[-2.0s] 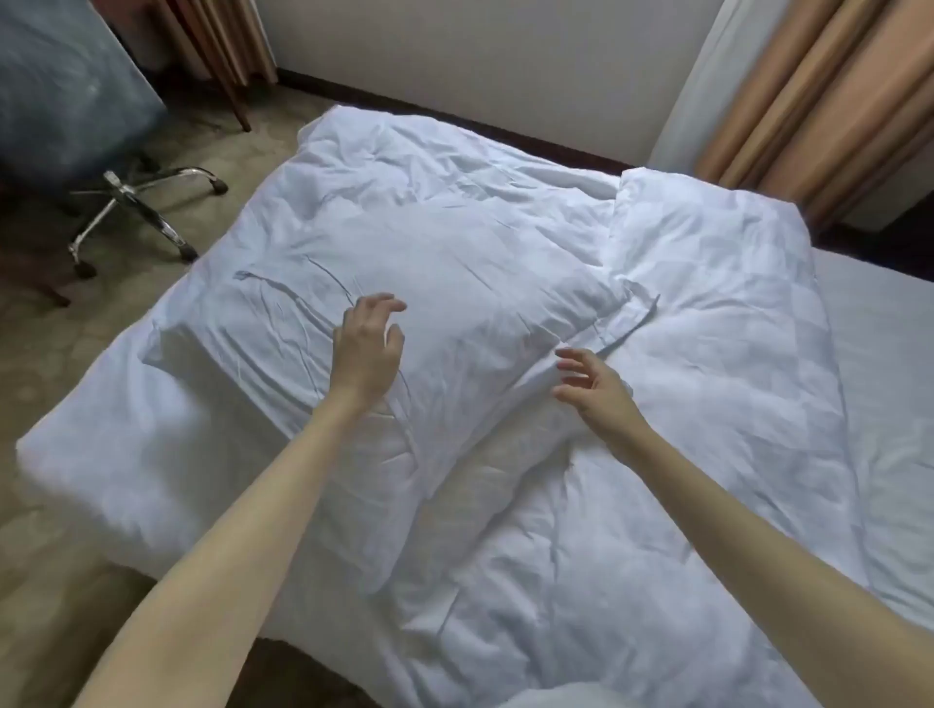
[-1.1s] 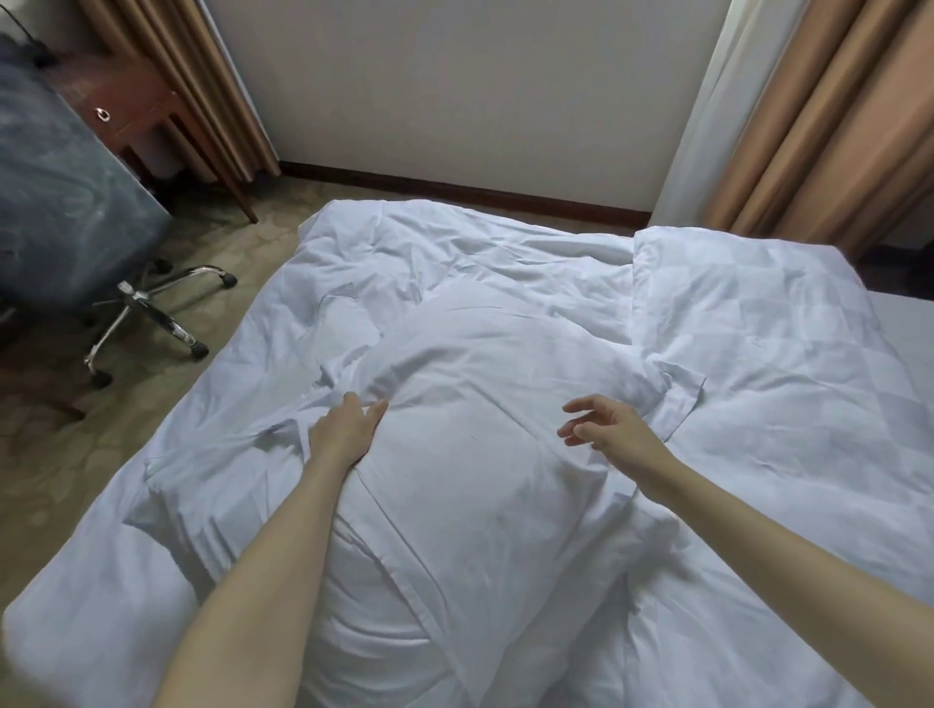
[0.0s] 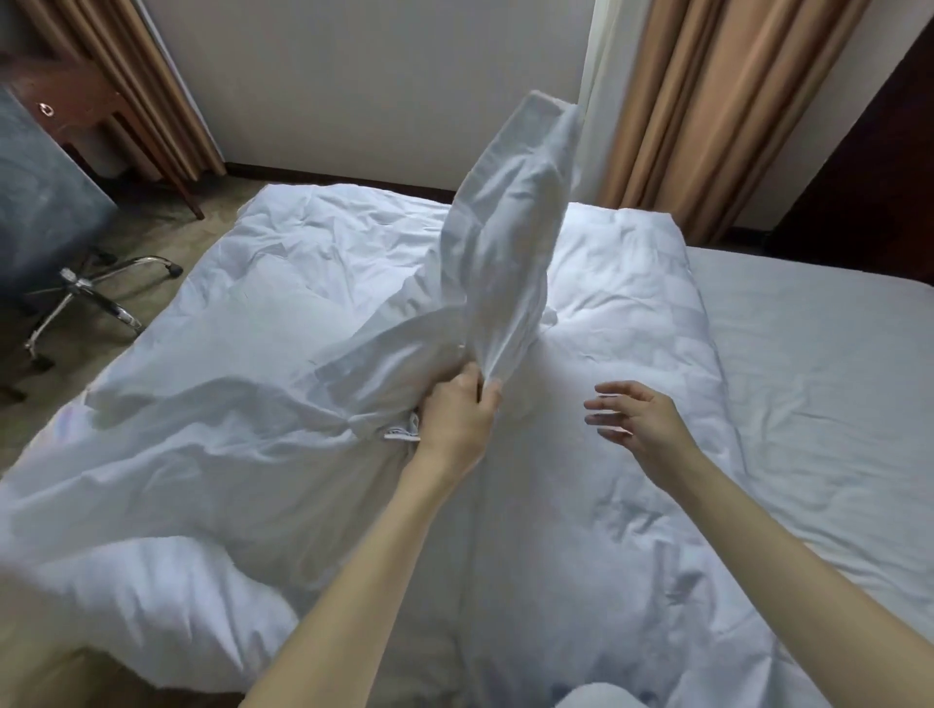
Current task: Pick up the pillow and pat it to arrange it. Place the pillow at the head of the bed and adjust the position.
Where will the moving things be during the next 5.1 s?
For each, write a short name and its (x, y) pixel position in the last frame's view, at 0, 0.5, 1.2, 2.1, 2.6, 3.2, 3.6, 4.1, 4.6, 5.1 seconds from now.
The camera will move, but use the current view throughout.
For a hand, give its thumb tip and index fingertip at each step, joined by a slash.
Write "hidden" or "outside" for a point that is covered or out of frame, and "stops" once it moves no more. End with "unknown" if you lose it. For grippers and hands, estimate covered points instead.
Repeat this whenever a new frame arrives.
white pillow with wide flanged case: (394, 431) (641, 570) (565, 516) (569, 478) (572, 465) (704, 482) outside outside outside outside
left hand: (492, 378)/(479, 404) (578, 427)/(578, 420) (475, 437)/(443, 412) (520, 430)/(507, 429) (517, 413)/(508, 415) (629, 384)/(621, 385) (865, 484)/(839, 482) outside (886, 349)/(882, 361) outside
right hand: (603, 404)/(595, 392) (681, 479)/(661, 483) (674, 515)/(703, 521) (649, 476)/(666, 501) (661, 465)/(670, 475) (883, 437)/(888, 462) outside outside outside outside

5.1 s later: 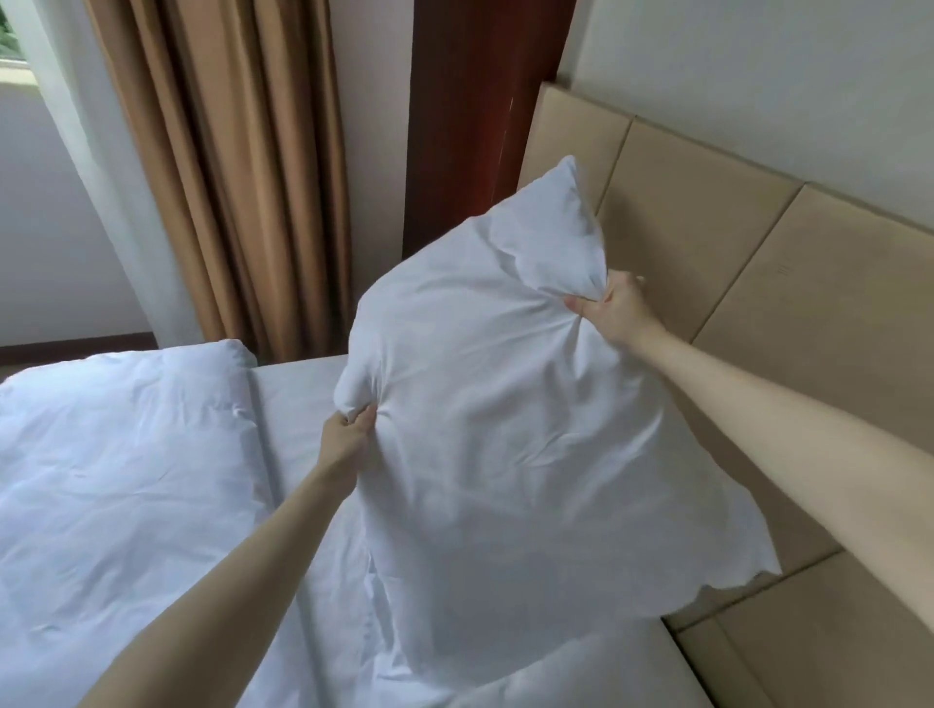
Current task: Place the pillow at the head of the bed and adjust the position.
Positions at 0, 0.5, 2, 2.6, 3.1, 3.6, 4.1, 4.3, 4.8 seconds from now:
white pillow with wide flanged case: (518, 431) (546, 356) (517, 399) (545, 385) (532, 382) (541, 353) stops
left hand: (374, 406)/(378, 415) (454, 336)/(447, 319) (445, 387)/(454, 383) (439, 370)/(449, 374) (450, 344)/(474, 343) (336, 449)/(388, 447) outside outside outside
right hand: (563, 300)/(582, 304) (553, 212)/(569, 207) (580, 391)/(598, 358) (656, 336)/(647, 333) (639, 326)/(621, 322) (590, 409)/(572, 403) outside outside outside

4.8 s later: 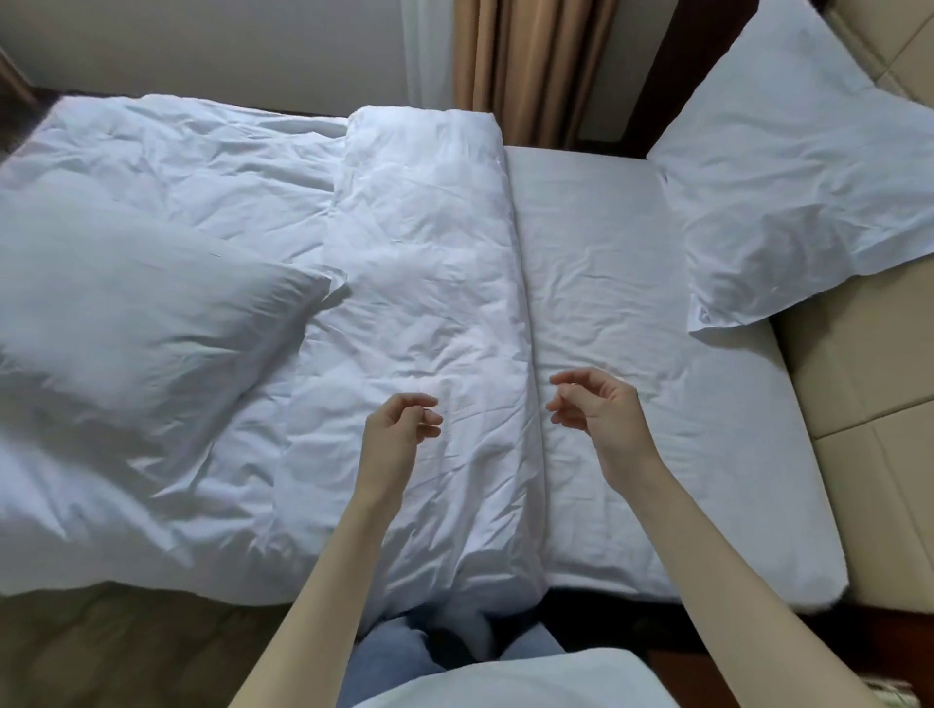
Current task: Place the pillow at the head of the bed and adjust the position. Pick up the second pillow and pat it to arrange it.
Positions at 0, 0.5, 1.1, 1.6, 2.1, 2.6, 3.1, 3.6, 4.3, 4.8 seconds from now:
plump white pillow: (131, 314) (131, 314) (131, 314) (131, 314) (116, 317) (130, 331) (127, 319) (178, 336) (274, 408) (412, 453)
left hand: (415, 416)/(437, 407) (159, 407)/(169, 392) (84, 395)/(98, 378) (28, 324)/(13, 346) (13, 311)/outside (37, 326)/(20, 370) (21, 315)/(32, 336) (39, 316)/(51, 346) (133, 359)/(144, 375) (300, 387)/(303, 387)
right hand: (561, 392)/(552, 384) (296, 373)/(282, 365) (235, 327)/(232, 308) (153, 243)/(172, 222) (108, 220)/(141, 202) (121, 239)/(181, 239) (101, 223)/(127, 231) (158, 246)/(178, 262) (296, 352)/(305, 385) (487, 438)/(493, 473)

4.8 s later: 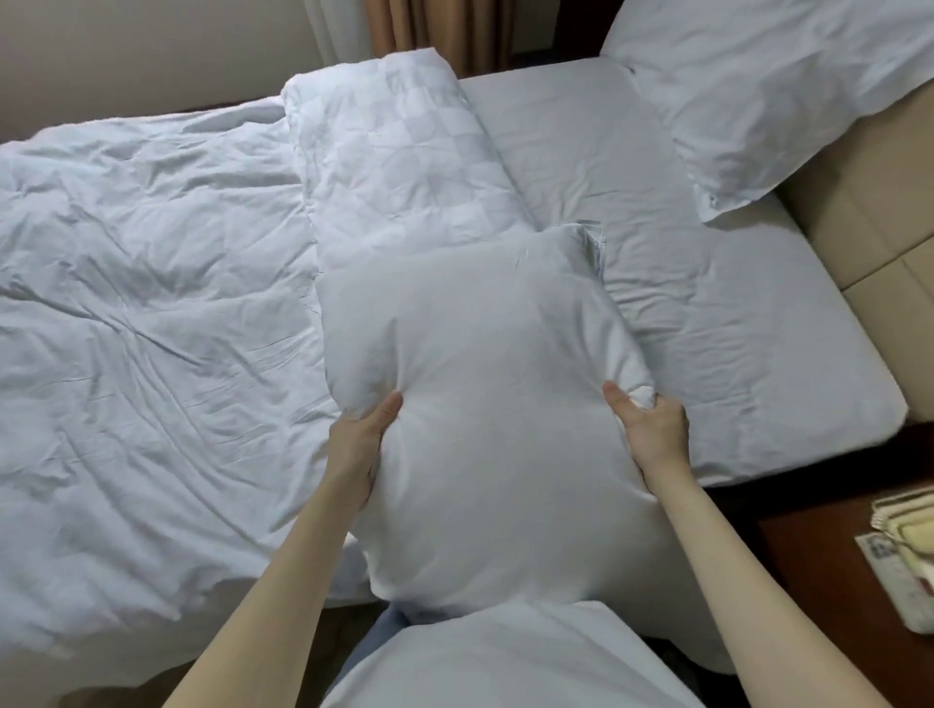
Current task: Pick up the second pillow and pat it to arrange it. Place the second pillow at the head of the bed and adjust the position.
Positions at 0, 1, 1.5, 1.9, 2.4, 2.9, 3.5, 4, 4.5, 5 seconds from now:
plump white pillow: (504, 423) (585, 360) (708, 316) (772, 284) outside (889, 253) (881, 257) outside outside outside
left hand: (400, 395)/(395, 394) (513, 331)/(499, 334) (666, 259)/(649, 266) (725, 198)/(699, 212) (789, 170)/(747, 189) (778, 174)/(768, 172) (776, 188)/(799, 191) (806, 201)/(826, 205) (872, 163)/(888, 178) outside
right hand: (603, 385)/(619, 415) (692, 299)/(706, 326) (836, 230)/(852, 257) (921, 172)/outside outside outside outside outside outside outside

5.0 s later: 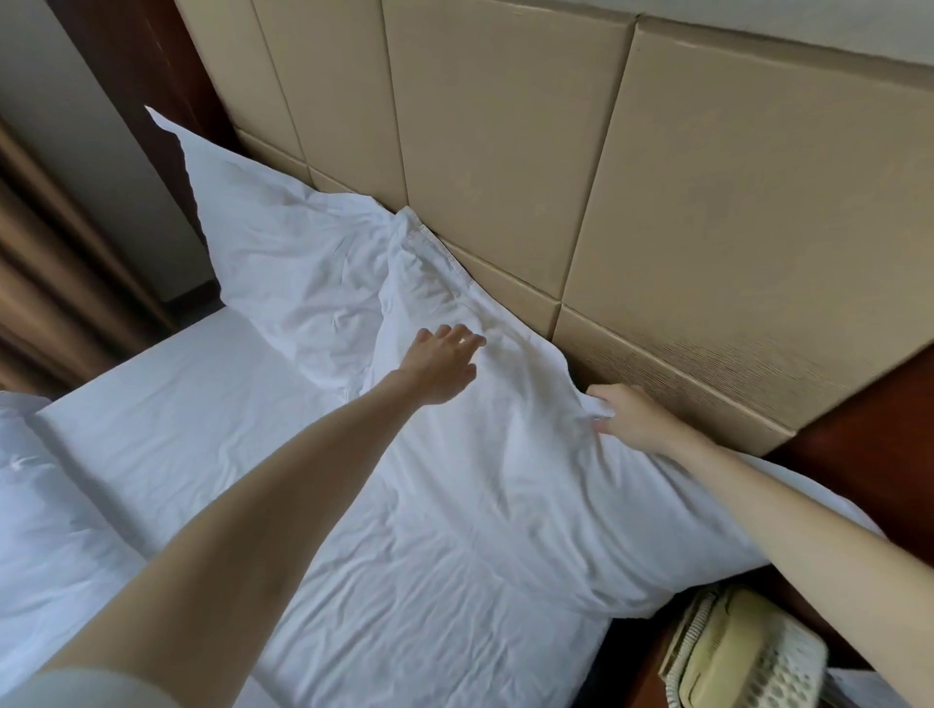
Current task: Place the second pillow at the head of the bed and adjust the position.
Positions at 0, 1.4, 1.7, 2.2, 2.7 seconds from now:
plump white pillow: (540, 445) (552, 427) (540, 426) (525, 435) (529, 448)
left hand: (471, 362)/(481, 336) (387, 267)/(394, 275) (383, 275)/(398, 278) (437, 284)/(436, 257) (394, 335)/(420, 340)
right hand: (585, 425)/(608, 418) (593, 325)/(630, 340) (581, 322)/(616, 344) (608, 340)/(591, 330) (587, 416)/(583, 409)

